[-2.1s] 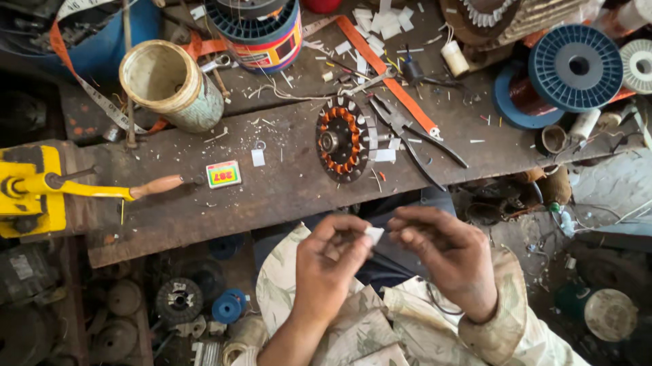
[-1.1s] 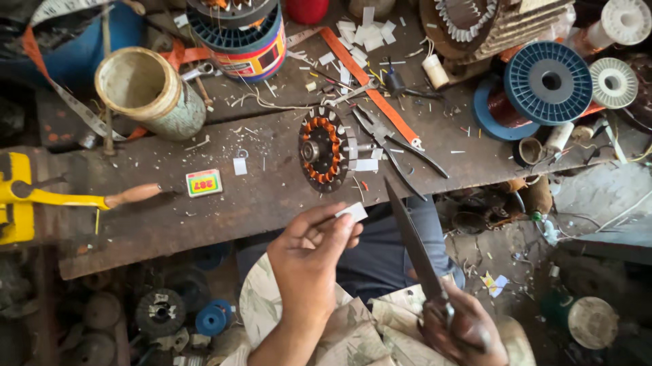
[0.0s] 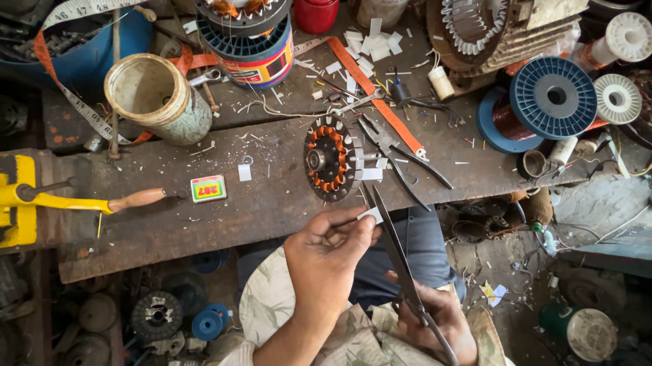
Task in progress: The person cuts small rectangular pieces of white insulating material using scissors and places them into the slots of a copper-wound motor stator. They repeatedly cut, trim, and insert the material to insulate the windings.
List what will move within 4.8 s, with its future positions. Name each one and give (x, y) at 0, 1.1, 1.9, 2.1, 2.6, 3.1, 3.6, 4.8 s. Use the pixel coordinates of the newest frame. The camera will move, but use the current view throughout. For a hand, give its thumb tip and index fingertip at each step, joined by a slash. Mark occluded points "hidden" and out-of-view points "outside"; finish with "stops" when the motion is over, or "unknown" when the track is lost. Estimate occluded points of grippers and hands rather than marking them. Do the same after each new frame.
large metal scissors: (404, 277) (422, 214) (366, 183) (364, 178) (370, 183) (371, 186) (361, 266) (366, 269)
small white insulation piece: (371, 217) (382, 278) (344, 259) (336, 252) (333, 252) (326, 249) (298, 222) (312, 216)
left hand: (367, 224)/(364, 212) (383, 281)/(355, 260) (336, 265)/(336, 258) (328, 261)/(326, 255) (325, 265)/(322, 261) (322, 260)/(314, 248) (293, 234)/(279, 211) (310, 225)/(303, 207)
right hand: (407, 335)/(392, 277) (394, 282)/(404, 224) (353, 260)/(361, 203) (342, 256)/(351, 203) (341, 257)/(354, 198) (341, 259)/(357, 202) (391, 327)/(354, 275) (376, 322)/(354, 280)

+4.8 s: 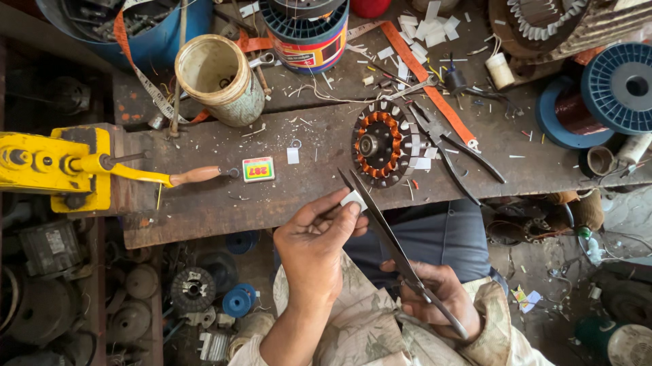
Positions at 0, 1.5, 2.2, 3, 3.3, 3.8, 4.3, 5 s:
large metal scissors: (400, 259) (401, 246) (398, 250) (399, 250) (399, 249) (399, 250) (405, 239) (394, 249)
small white insulation piece: (354, 201) (347, 197) (355, 189) (356, 189) (356, 188) (356, 187) (342, 197) (353, 186)
left hand: (352, 210)/(345, 192) (348, 209)/(338, 197) (354, 196)/(346, 179) (356, 196)/(349, 181) (356, 195)/(349, 180) (356, 193)/(350, 179) (346, 198)/(345, 178) (350, 191)/(343, 179)
right hand: (408, 312)/(387, 269) (408, 307)/(387, 260) (402, 310)/(384, 260) (403, 305)/(386, 262) (405, 305)/(385, 262) (403, 302)/(385, 262) (405, 296)/(391, 254) (397, 307)/(381, 259)

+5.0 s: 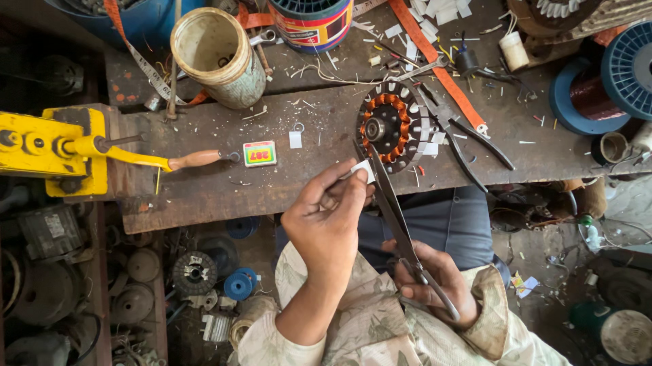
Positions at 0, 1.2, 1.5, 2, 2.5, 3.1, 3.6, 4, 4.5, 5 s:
large metal scissors: (401, 236) (406, 233) (406, 232) (407, 233) (406, 231) (408, 229) (429, 263) (417, 236) stops
small white insulation piece: (363, 172) (370, 165) (371, 164) (371, 165) (370, 164) (360, 169) (330, 174) (372, 214) (398, 238) (402, 242)
left hand: (359, 176)/(351, 164) (370, 168)/(362, 159) (371, 167)/(362, 158) (371, 168)/(362, 159) (372, 170)/(362, 160) (358, 174)/(350, 163) (328, 179)/(328, 173) (369, 222)/(364, 211) (390, 245)/(390, 235) (387, 232)/(389, 232)
right hand: (403, 294)/(387, 246) (405, 286)/(391, 244) (405, 285)/(390, 245) (404, 285)/(390, 245) (402, 281)/(390, 245) (409, 284)/(397, 241) (460, 294)/(450, 257) (397, 241)/(405, 210) (404, 238)/(412, 234) (411, 251)/(421, 238)

